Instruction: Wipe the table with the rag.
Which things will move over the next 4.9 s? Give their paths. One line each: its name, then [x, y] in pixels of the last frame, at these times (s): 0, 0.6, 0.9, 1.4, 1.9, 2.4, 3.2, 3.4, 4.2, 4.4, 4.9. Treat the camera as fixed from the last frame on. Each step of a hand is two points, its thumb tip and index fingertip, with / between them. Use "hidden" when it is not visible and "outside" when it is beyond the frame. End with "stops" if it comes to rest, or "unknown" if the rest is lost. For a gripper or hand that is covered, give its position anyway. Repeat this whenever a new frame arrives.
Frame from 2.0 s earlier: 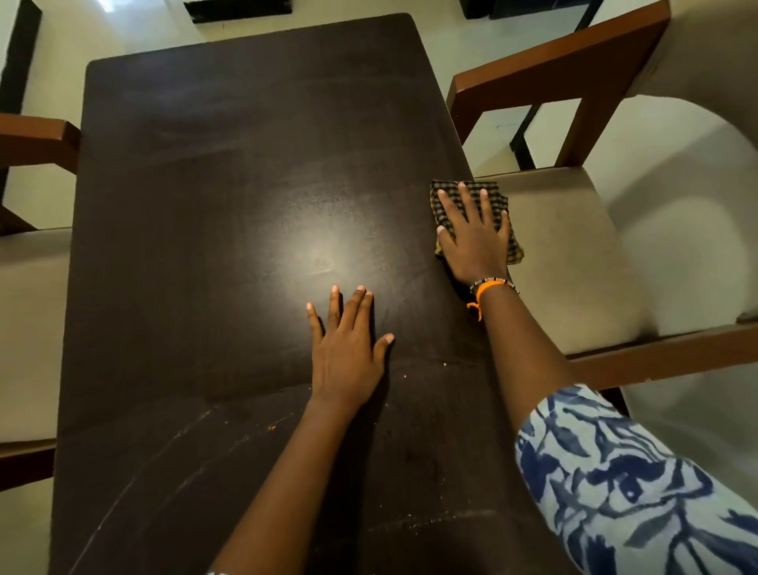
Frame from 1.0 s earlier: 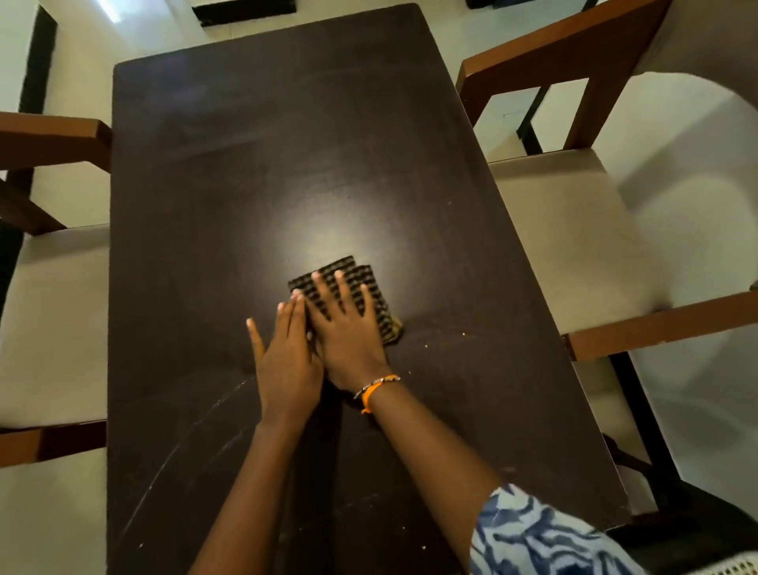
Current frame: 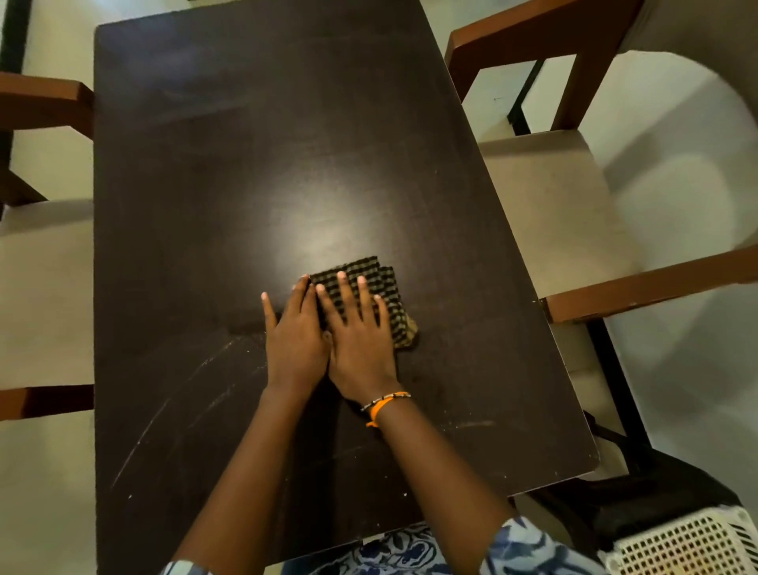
dark checkered rag: [361, 303] [505, 287] [385, 315] [305, 329] [296, 334] [117, 390] [176, 370] [126, 334] [209, 405] [313, 385] [200, 433]
left hand: [315, 321]/[309, 274] [311, 338]/[319, 286] [263, 354]/[266, 301] [150, 401]/[136, 359] [93, 436]/[76, 403] [76, 455]/[92, 428] [89, 447]/[93, 416] [91, 458]/[89, 418] [89, 494]/[106, 466] [92, 492]/[109, 468] [91, 499]/[106, 480]
right hand: [326, 330]/[324, 285] [471, 294]/[487, 256] [348, 332]/[358, 287] [277, 356]/[277, 309] [261, 353]/[273, 304] [85, 437]/[78, 389] [143, 393]/[145, 341] [88, 368]/[80, 314] [180, 439]/[174, 380] [280, 409]/[284, 350] [158, 454]/[155, 400]

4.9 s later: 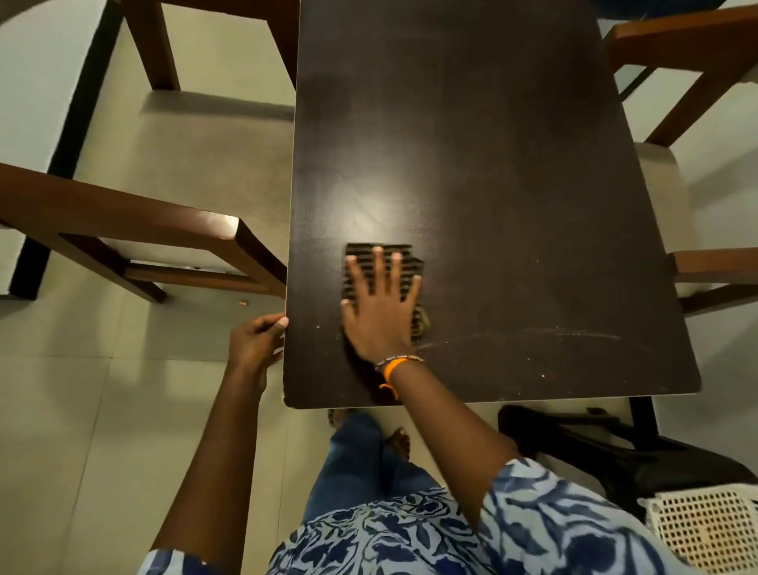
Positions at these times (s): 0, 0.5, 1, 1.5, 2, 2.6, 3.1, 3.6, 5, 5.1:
dark checkered rag: [384, 288] [364, 298] [456, 280] [367, 286] [594, 286] [495, 264] [659, 285] [639, 218] [683, 350] [683, 352]
left hand: [286, 320]/[289, 312] [289, 343]/[286, 324] [287, 342]/[288, 326] [302, 322]/[284, 282] [409, 287]/[399, 260] [453, 287]/[445, 249] [582, 298]/[579, 253] [586, 291]/[580, 260] [580, 322]/[596, 280] [578, 324]/[595, 281]
right hand: [345, 297]/[353, 251] [340, 325]/[331, 280] [418, 284]/[435, 242] [347, 313]/[333, 276] [560, 280]/[584, 251] [473, 286]/[465, 248] [629, 290]/[635, 256] [608, 215]/[615, 186] [651, 363]/[650, 322] [650, 366]/[654, 326]

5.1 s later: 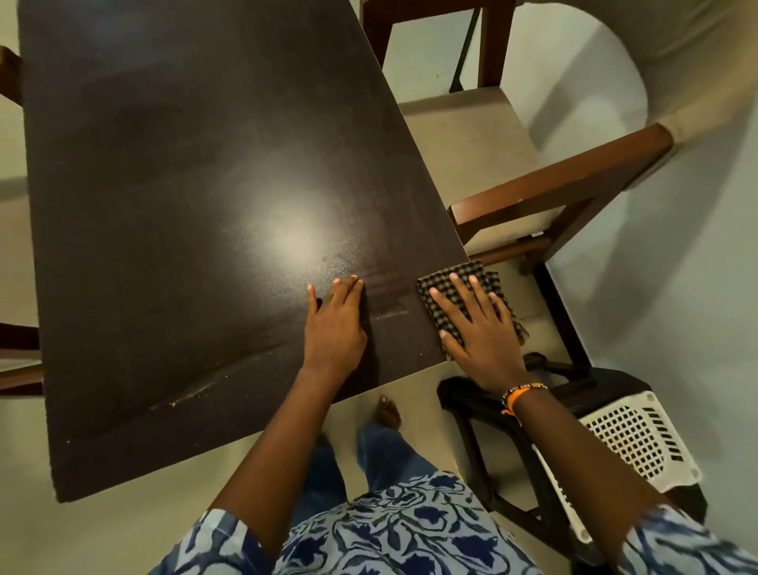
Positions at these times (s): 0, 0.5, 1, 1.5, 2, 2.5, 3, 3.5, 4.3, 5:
dark checkered rag: [469, 307] [321, 307] [467, 301] [293, 340] [360, 345] [260, 387] [70, 428] [242, 399] [65, 491] [139, 417]
left hand: [348, 316]/[355, 266] [275, 356]/[269, 309] [311, 360]/[310, 317] [235, 396]/[231, 357] [179, 431]/[171, 388] [98, 471]/[62, 435] [78, 525]/[25, 488] [54, 537]/[49, 481] [33, 567]/[54, 508] [43, 515]/[58, 485]
right hand: [443, 330]/[439, 289] [297, 343]/[281, 303] [442, 319]/[442, 277] [261, 372]/[254, 326] [337, 374]/[330, 325] [225, 414]/[234, 358] [39, 485]/[18, 440] [221, 433]/[218, 377] [69, 523]/[15, 509] [93, 456]/[143, 373]

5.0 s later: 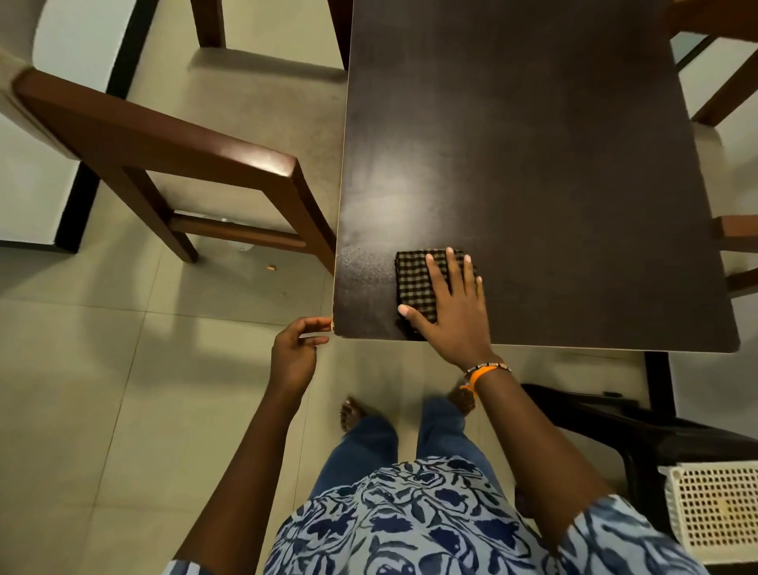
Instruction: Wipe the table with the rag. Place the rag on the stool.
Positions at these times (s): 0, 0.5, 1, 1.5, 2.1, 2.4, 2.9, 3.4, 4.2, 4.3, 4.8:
dark checkered rag: [432, 289] [341, 304] [498, 308] [402, 271] [559, 271] [490, 277] [567, 264] [642, 289] [716, 317] [745, 325] outside
left hand: [313, 339]/[328, 320] [308, 349]/[325, 325] [326, 355]/[348, 348] [323, 363]/[324, 321] [402, 365]/[416, 322] [377, 356]/[395, 309] [463, 365]/[480, 316] [492, 357]/[518, 304] [650, 318]/[670, 283] [691, 320]/[700, 295] outside
right hand: [401, 305]/[430, 255] [331, 342]/[326, 283] [493, 334]/[499, 283] [366, 282]/[385, 238] [532, 281]/[550, 248] [460, 287]/[480, 251] [546, 282]/[555, 242] [609, 294]/[638, 263] [692, 337]/[711, 300] [734, 329]/[751, 309] outside

